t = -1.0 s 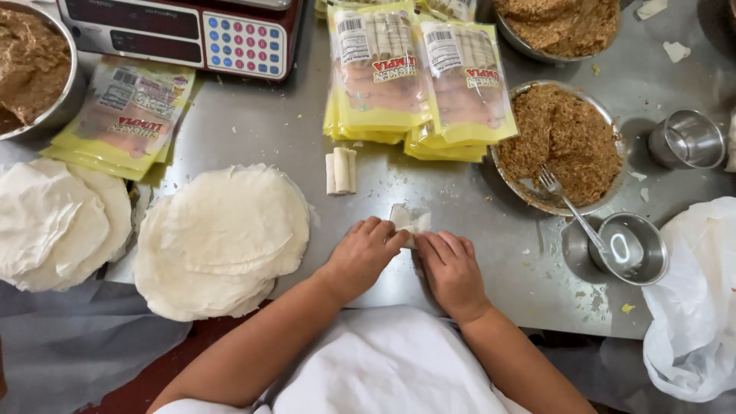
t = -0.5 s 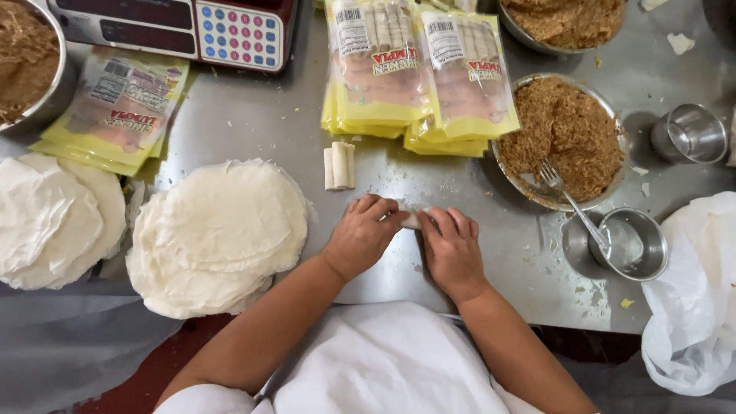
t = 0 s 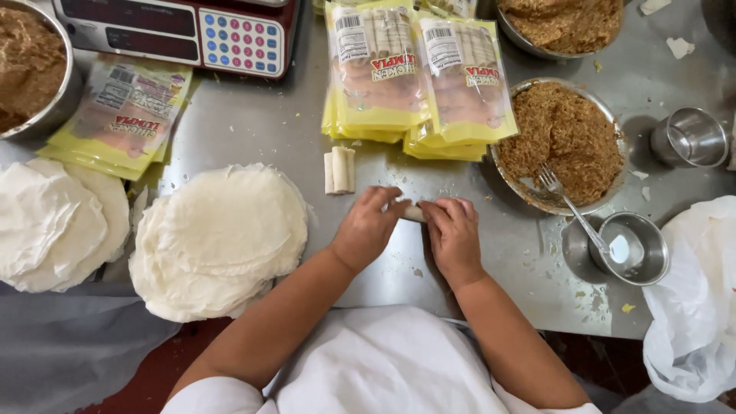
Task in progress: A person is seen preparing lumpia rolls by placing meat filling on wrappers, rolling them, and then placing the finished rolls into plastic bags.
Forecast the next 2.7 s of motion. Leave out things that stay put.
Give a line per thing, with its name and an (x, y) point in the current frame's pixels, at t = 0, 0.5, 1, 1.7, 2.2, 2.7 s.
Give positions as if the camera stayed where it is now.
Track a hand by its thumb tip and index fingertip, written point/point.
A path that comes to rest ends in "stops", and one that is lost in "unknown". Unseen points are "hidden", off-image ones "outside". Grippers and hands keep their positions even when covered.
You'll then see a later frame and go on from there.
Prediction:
rolled lumpia: (413, 213) (413, 224) (396, 204) (359, 170) stops
thin round lumpia wrapper: (230, 219) (230, 219) (230, 219) (334, 215) (423, 218) (406, 245)
left hand: (406, 211)/(407, 210) (402, 230)/(407, 214) (337, 228)/(333, 201) (308, 242)/(318, 239) (380, 225)/(379, 220) (368, 281)/(381, 275)
right hand: (428, 215)/(421, 205) (416, 233)/(415, 214) (390, 217)/(398, 197) (372, 234)/(379, 173) (462, 229)/(455, 220) (512, 236)/(518, 213)

